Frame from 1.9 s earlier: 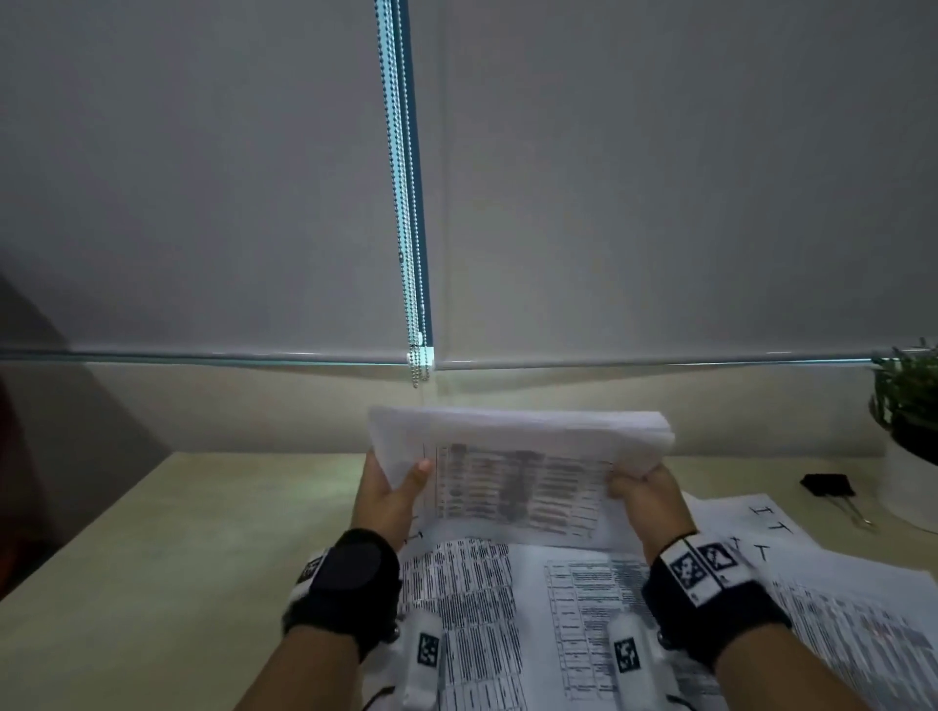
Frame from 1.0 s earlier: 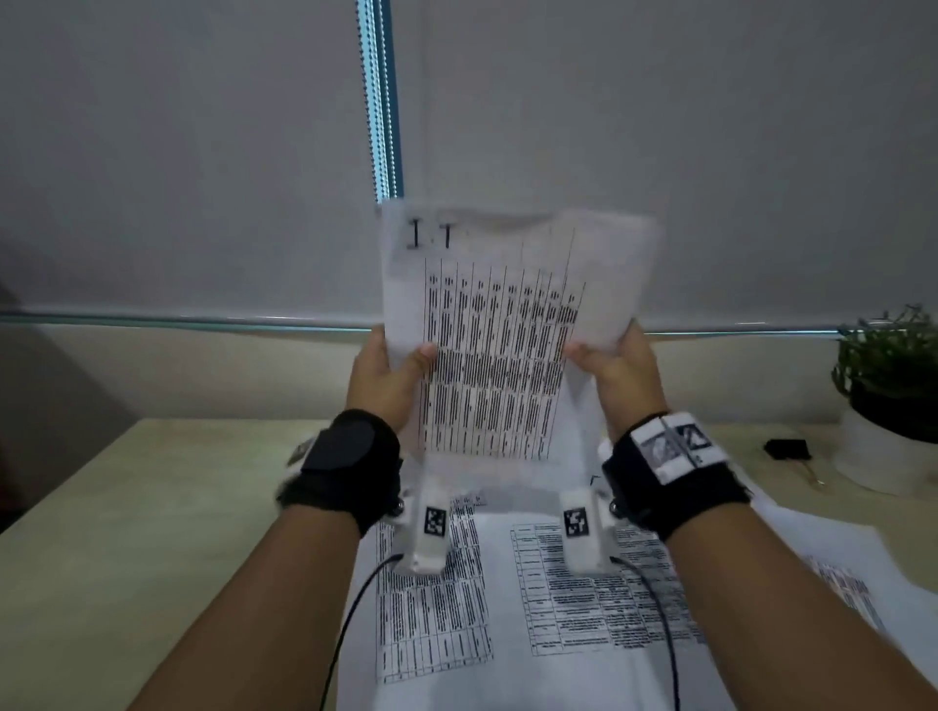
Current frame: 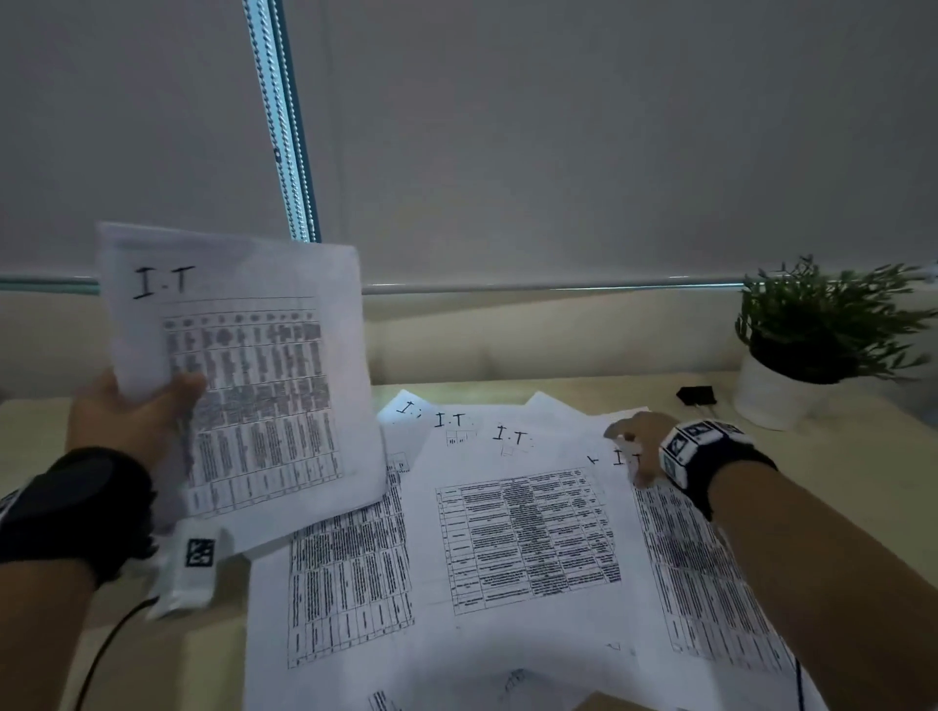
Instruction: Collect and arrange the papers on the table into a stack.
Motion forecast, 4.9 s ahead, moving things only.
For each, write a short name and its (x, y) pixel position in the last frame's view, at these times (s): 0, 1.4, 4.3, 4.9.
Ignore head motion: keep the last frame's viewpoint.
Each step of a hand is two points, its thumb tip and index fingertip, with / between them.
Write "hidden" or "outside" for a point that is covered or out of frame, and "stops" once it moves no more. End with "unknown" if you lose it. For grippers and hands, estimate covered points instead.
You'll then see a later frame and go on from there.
stack of printed papers: (246, 388) (253, 368) (93, 402) (121, 348)
printed sheets marked I.T: (703, 572) (639, 544) hidden hidden
printed sheet marked I.T: hidden hidden (489, 505) (406, 321)
left hand: (198, 366)/(178, 370) (210, 352)/(180, 345) (16, 397)/outside (26, 322)/outside
right hand: (634, 481)/(607, 423) (568, 423)/(599, 404) (467, 418)/(453, 415) (449, 209)/(443, 203)

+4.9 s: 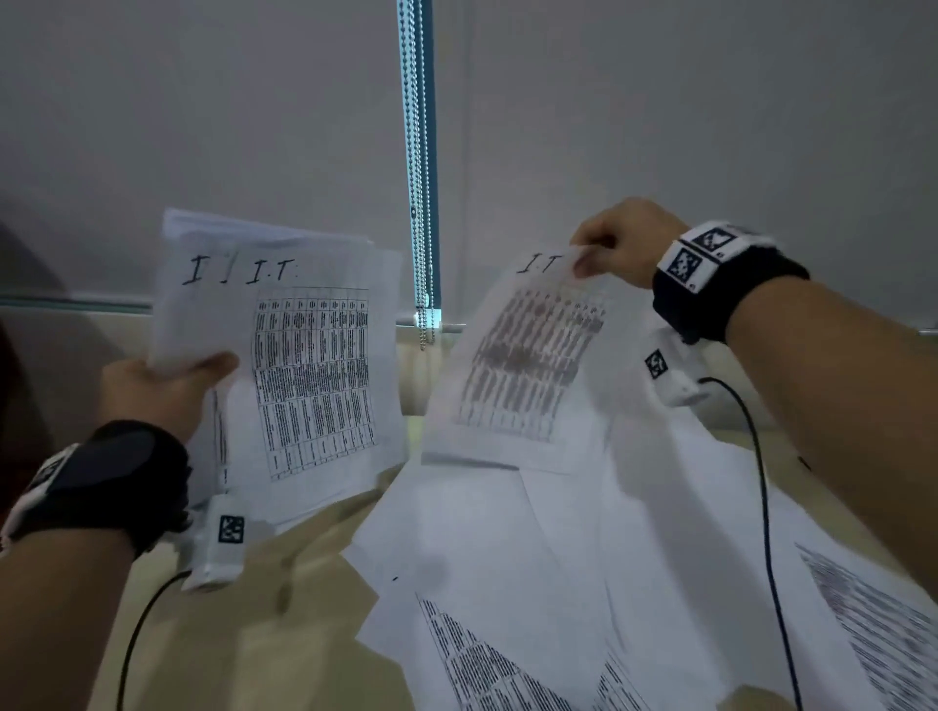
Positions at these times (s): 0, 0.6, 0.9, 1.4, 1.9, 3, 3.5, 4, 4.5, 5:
stack of printed papers: (290, 374) (347, 251) (505, 378) (492, 381) (496, 369) (508, 422) (496, 396) (534, 372) (509, 422) (522, 412)
printed sheet marked I.T: (525, 364) (477, 342) (510, 378) hidden hidden hidden hidden hidden hidden hidden
left hand: (234, 350)/(198, 355) (384, 312)/(380, 318) (485, 346)/(449, 349) (443, 356)/(422, 350) (433, 348)/(418, 332) (468, 394)/(431, 356) (435, 357)/(422, 333) (398, 371)/(343, 341) (413, 412)/(372, 381) (463, 350)/(458, 331)
right hand: (575, 263)/(568, 257) (455, 182)/(456, 160) (508, 246)/(492, 238) (594, 381)/(598, 336) (624, 318)/(678, 264) (563, 412)/(591, 378) (611, 409)/(661, 366) (642, 386)/(647, 348) (606, 406)/(627, 378) (546, 365)/(536, 350)

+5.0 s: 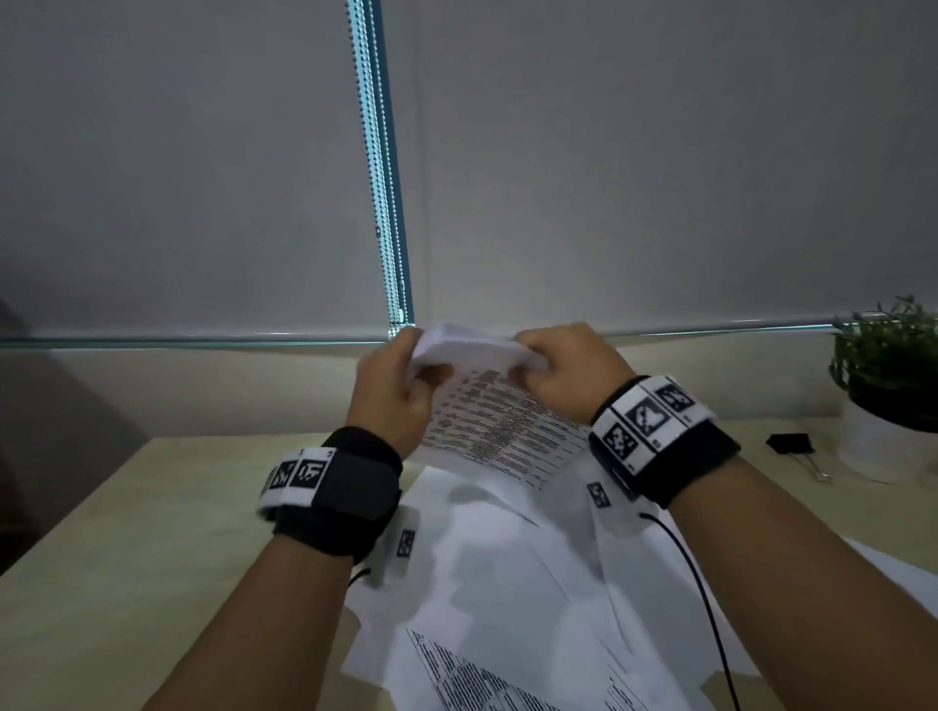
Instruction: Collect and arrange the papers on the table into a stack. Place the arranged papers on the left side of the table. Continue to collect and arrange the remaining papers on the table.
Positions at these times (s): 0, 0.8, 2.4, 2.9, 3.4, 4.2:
stack of printed papers: (495, 418) (488, 400) hidden hidden (154, 558) (154, 558)
stack of printed papers: hidden hidden hidden hidden (532, 568) (557, 569)
left hand: (434, 362)/(428, 344) (421, 373)/(395, 357) unknown
right hand: (515, 370)/(505, 357) (547, 385)/(571, 353) unknown

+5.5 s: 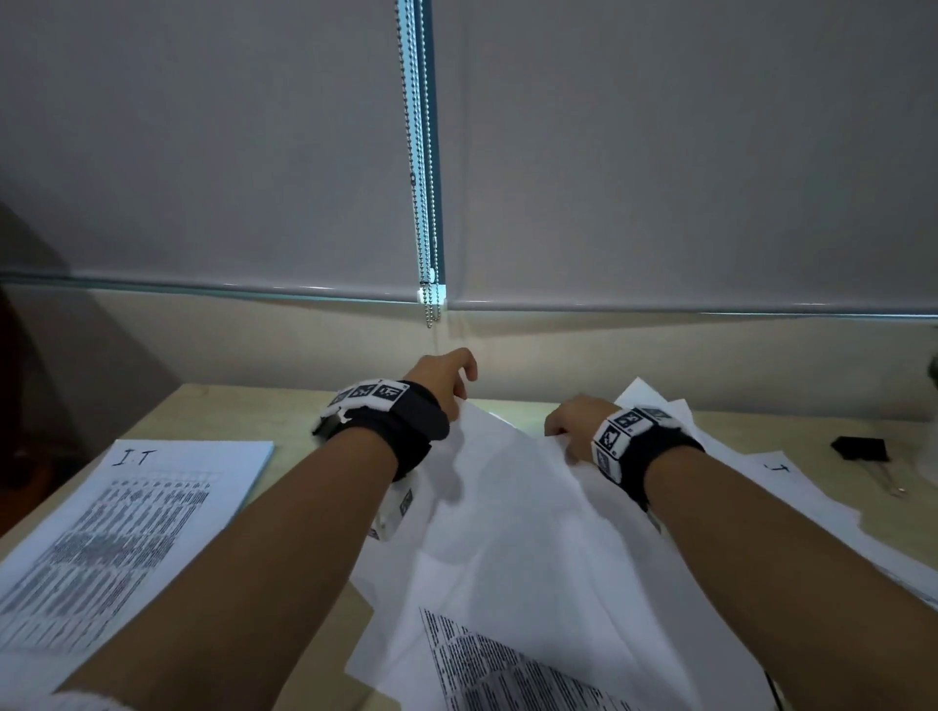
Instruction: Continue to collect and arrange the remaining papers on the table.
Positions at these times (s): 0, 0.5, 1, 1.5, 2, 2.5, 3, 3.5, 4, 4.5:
stack of printed papers: (520, 535) (551, 483) (575, 387) (627, 460) (529, 391) (557, 377) (553, 365) (526, 386) (518, 382) (506, 353)
left hand: (448, 406)/(472, 383) (501, 308)/(488, 267) (354, 260)/(393, 319) (504, 417)/(512, 386) (457, 372)/(434, 340) (438, 332)/(444, 327) (443, 337)/(440, 313) (483, 324)/(463, 288) (454, 253)/(496, 286) (458, 333)/(453, 333)
right hand: (575, 457)/(556, 444) (519, 361)/(511, 348) (635, 238)/(616, 235) (678, 313)/(673, 300) (609, 394)/(617, 364) (657, 372)/(652, 331) (656, 366)/(653, 343) (587, 320)/(598, 307) (565, 286)/(554, 234) (592, 236)/(601, 187)

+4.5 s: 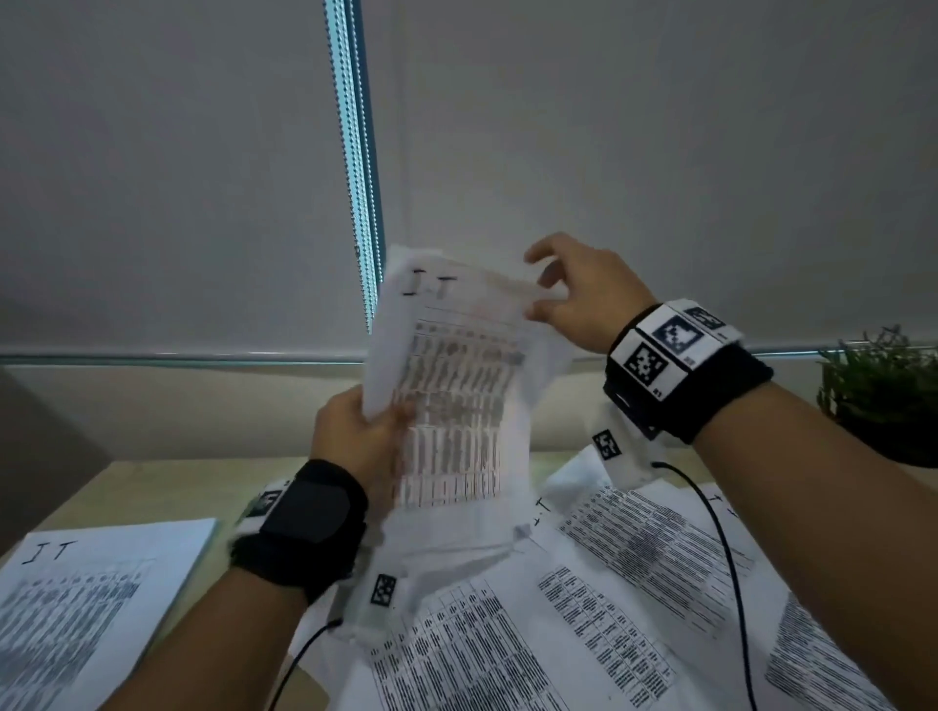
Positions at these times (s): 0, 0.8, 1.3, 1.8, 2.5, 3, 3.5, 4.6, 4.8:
stack of printed papers: (454, 410) (299, 449) (256, 461) (268, 464) (264, 466) (258, 471) (303, 492) (234, 459) (239, 456)
printed sheet marked I.T: hidden (640, 441) (466, 646) (442, 663) (433, 668) (431, 672) (425, 406) hidden hidden
printed sheet marked I.T: (604, 633) (604, 633) (604, 633) (604, 633) (604, 633) (604, 633) (604, 633) (537, 683) (499, 675)
left hand: (407, 396)/(402, 395) (256, 448)/(232, 454) (212, 463)/(188, 471) (223, 464)/(202, 467) (223, 472)/(201, 466) (218, 473)/(195, 474) (303, 439)/(291, 438) (197, 474)/(180, 480) (194, 475)/(174, 477)
right hand: (523, 303)/(527, 261) (646, 428)/(664, 415) (482, 611)/(523, 564) (487, 598)/(511, 561) (477, 591)/(488, 563) (472, 576)/(485, 545) (468, 389)/(499, 364) (590, 592)/(615, 574) (568, 539)/(566, 514)

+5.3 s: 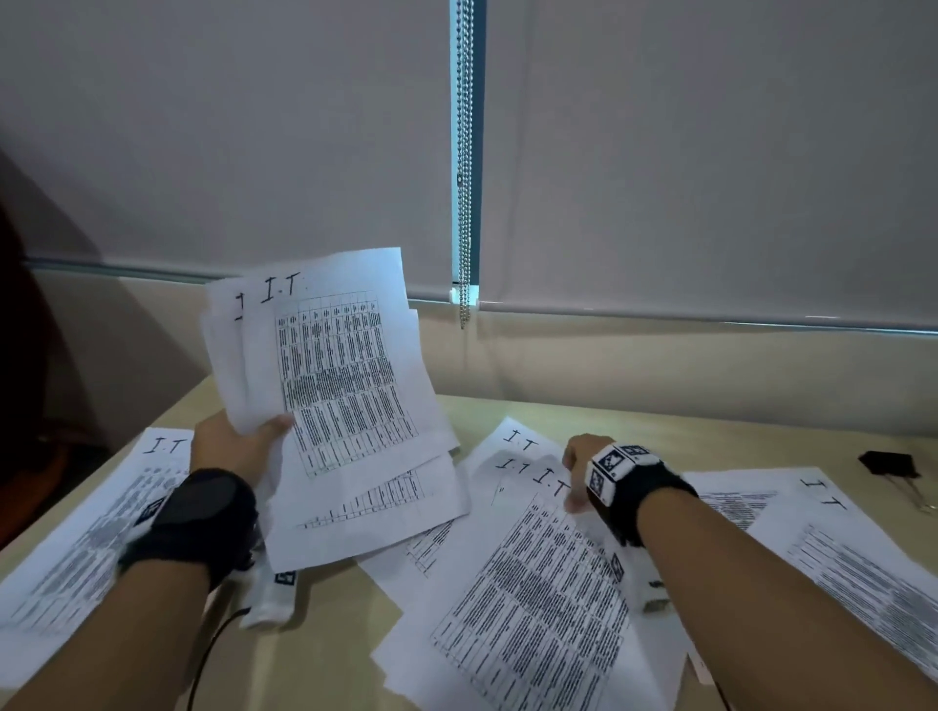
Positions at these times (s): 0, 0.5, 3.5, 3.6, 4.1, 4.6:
stack of printed papers: (337, 403) (407, 384) (463, 421) (464, 417) (488, 404) (570, 344)
printed sheet marked I.T: (531, 601) (544, 413) hidden hidden hidden hidden
printed sheets marked I.T: (850, 579) (850, 579) (709, 559) (711, 547) (608, 391) (599, 339)
left hand: (293, 405)/(272, 410) (365, 378)/(356, 374) (413, 415)/(388, 405) (413, 411)/(388, 404) (493, 399)/(479, 390) (533, 363)/(514, 359)
right hand: (564, 504)/(570, 472) (522, 297)/(524, 284) (830, 546)/(831, 525) (839, 528)/(849, 510) (601, 266)/(574, 238) (588, 202)/(577, 150)

